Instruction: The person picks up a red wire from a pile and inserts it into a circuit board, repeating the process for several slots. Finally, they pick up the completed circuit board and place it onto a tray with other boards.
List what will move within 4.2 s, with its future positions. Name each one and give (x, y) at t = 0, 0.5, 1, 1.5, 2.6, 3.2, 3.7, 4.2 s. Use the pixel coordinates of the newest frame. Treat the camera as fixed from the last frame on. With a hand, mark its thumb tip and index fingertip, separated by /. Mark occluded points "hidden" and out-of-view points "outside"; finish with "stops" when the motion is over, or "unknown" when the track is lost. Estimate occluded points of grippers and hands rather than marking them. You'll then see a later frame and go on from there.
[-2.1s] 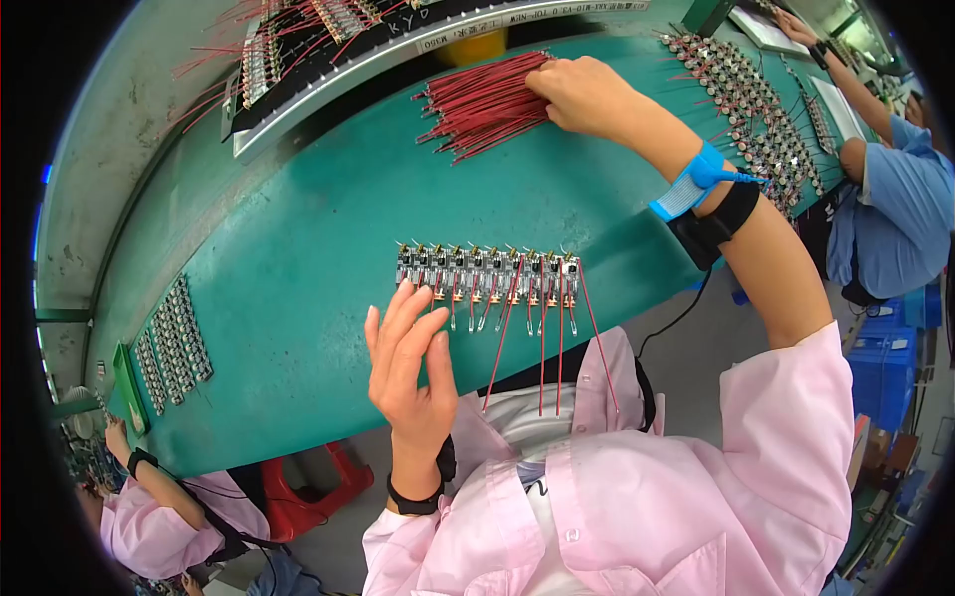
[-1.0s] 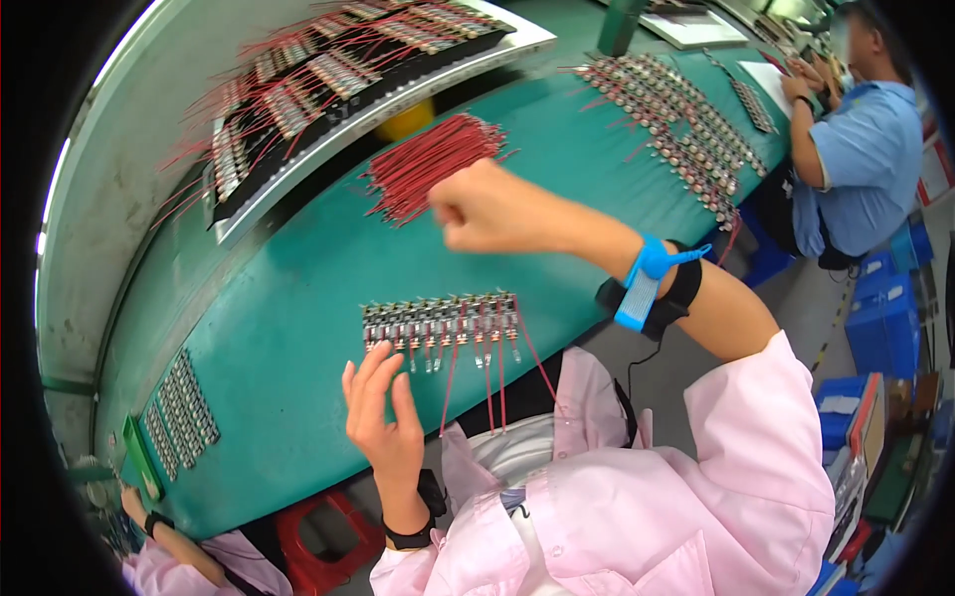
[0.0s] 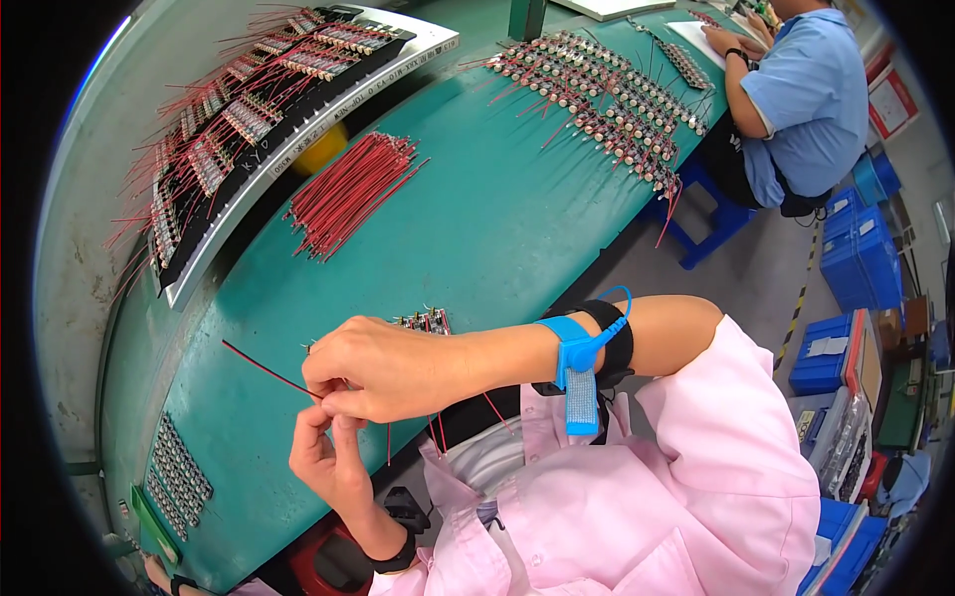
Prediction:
red wire: (273, 371) (272, 356) (329, 302) (293, 313) (326, 316) (341, 294) (354, 291) (358, 238)
left hand: (342, 408)/(343, 407) (333, 412)/(339, 413) (352, 402)/(361, 400) (345, 403)/(347, 402) (341, 394)/(347, 393) (359, 390)/(367, 386) (365, 386)/(370, 388) (365, 398)/(356, 389)
right hand: (329, 411)/(347, 396) (335, 411)/(354, 399) (350, 376)/(358, 378) (347, 392)/(361, 387) (351, 385)/(357, 378) (349, 382)/(359, 381) (370, 378)/(372, 372) (382, 309)/(389, 304)

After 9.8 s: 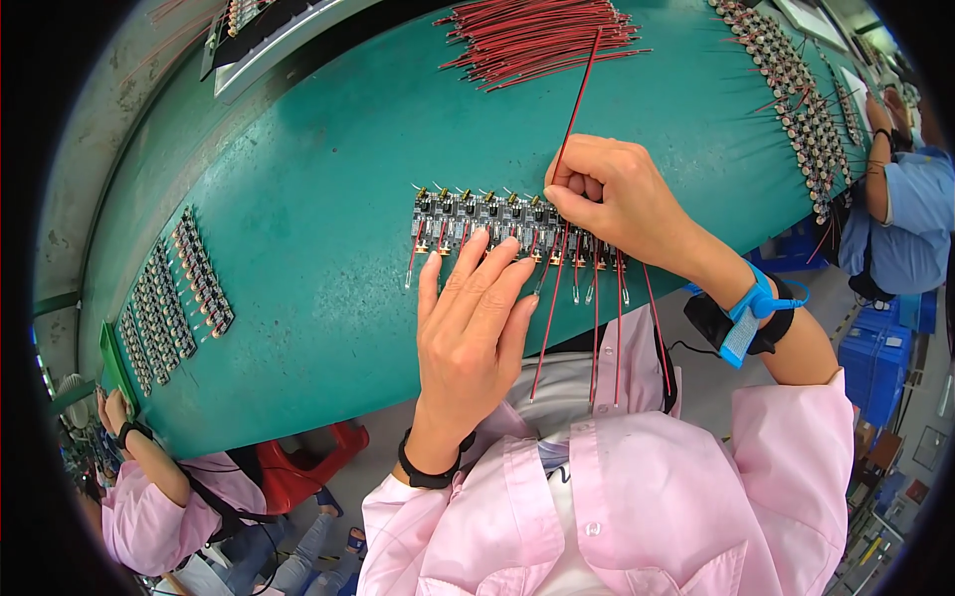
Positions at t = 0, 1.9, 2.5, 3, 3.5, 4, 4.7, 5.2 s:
red wire: (576, 107) (605, 158) (546, 310) (556, 320) stops
red wire: hidden hidden hidden hidden hidden (493, 76) (496, 166) (538, 115)
right hand: (556, 190)/(563, 186) (565, 206)/(567, 200) (572, 220)/(560, 211) (607, 45)/(606, 35) (617, 33)/(620, 30) (519, 189)/(520, 195) (503, 253)/(505, 249) (513, 255)/(518, 248)

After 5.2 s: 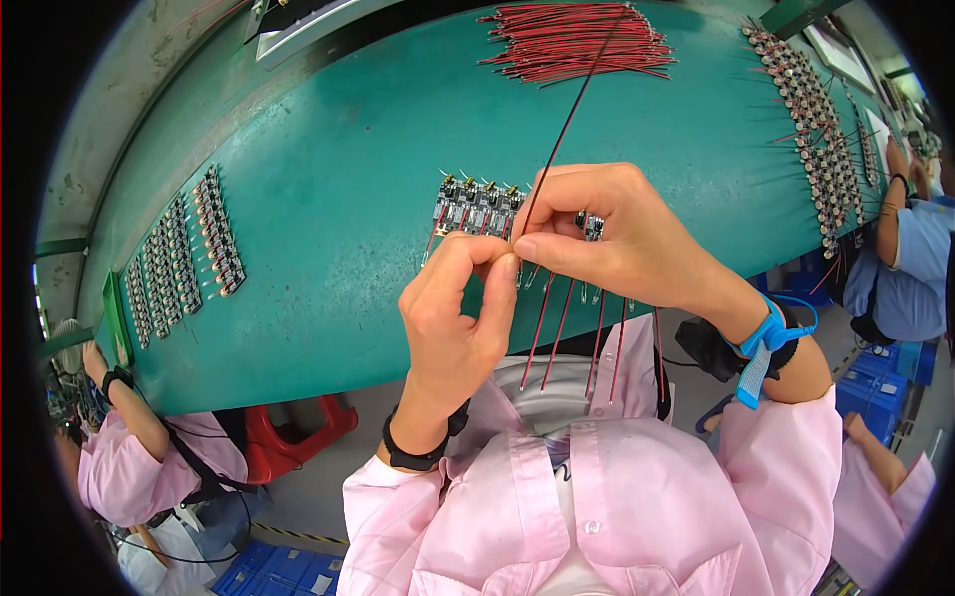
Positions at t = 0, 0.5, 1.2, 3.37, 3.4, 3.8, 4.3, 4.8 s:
red wire: (569, 119) (509, 140) (566, 95) (570, 109) (568, 112) (557, 170) (505, 299) (505, 299)
left hand: (507, 259)/(504, 258) (508, 266)/(505, 259) (530, 292)/(540, 258) unknown
right hand: (530, 247)/(535, 242) (528, 243)/(541, 240) (557, 186)/(573, 189) (561, 189)/(573, 189) (560, 190)/(572, 189) (560, 201)/(567, 195) (593, 186)/(584, 169) (646, 63)/(638, 56)

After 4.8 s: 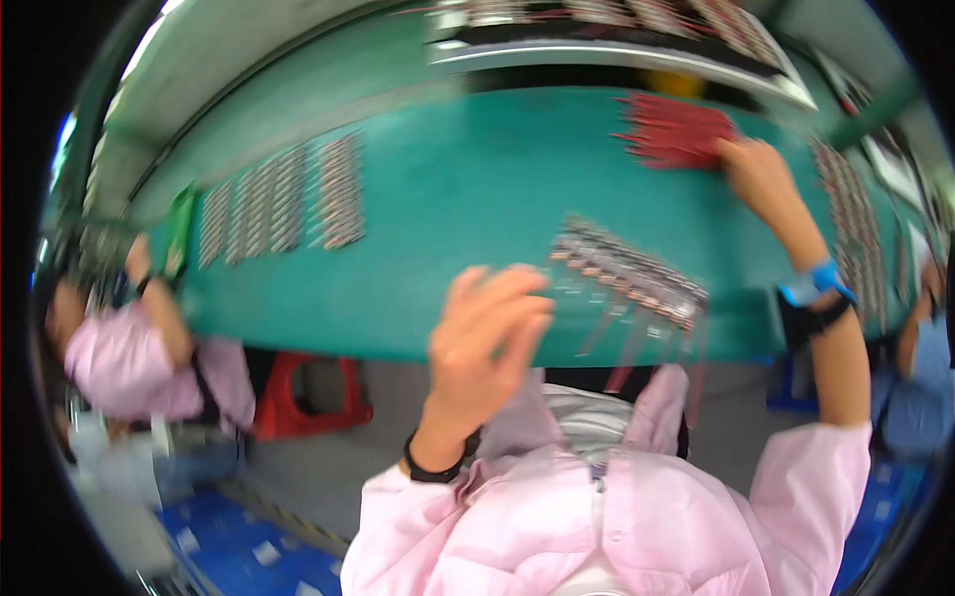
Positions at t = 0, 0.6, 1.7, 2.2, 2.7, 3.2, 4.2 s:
red wire: hidden hidden hidden hidden (635, 189) (645, 160) (664, 175)
left hand: (549, 320)/(554, 312) outside (633, 257)/(626, 251) (638, 255)/(634, 250) (609, 252)/(607, 260) (604, 258)/(602, 265) (585, 317)/(596, 285)
right hand: (736, 162)/(730, 155) (742, 142)/(746, 141) (734, 138)/(733, 145) (666, 223)/(667, 223) (625, 239)/(630, 243) (616, 249)/(619, 259) (644, 238)/(650, 239)

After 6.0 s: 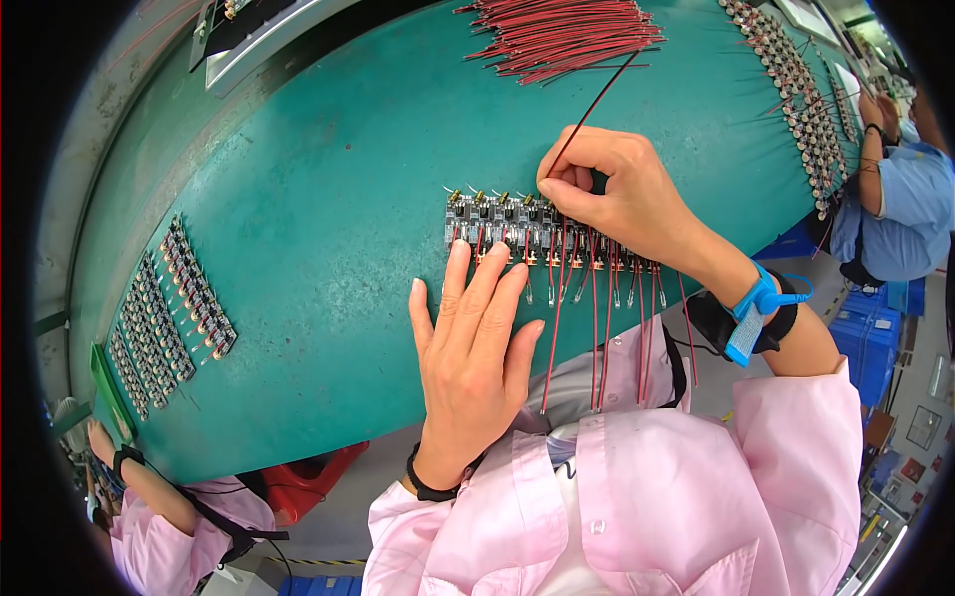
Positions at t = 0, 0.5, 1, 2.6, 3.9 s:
red wire: (588, 113) (593, 154) (602, 150) (587, 134) (566, 188)

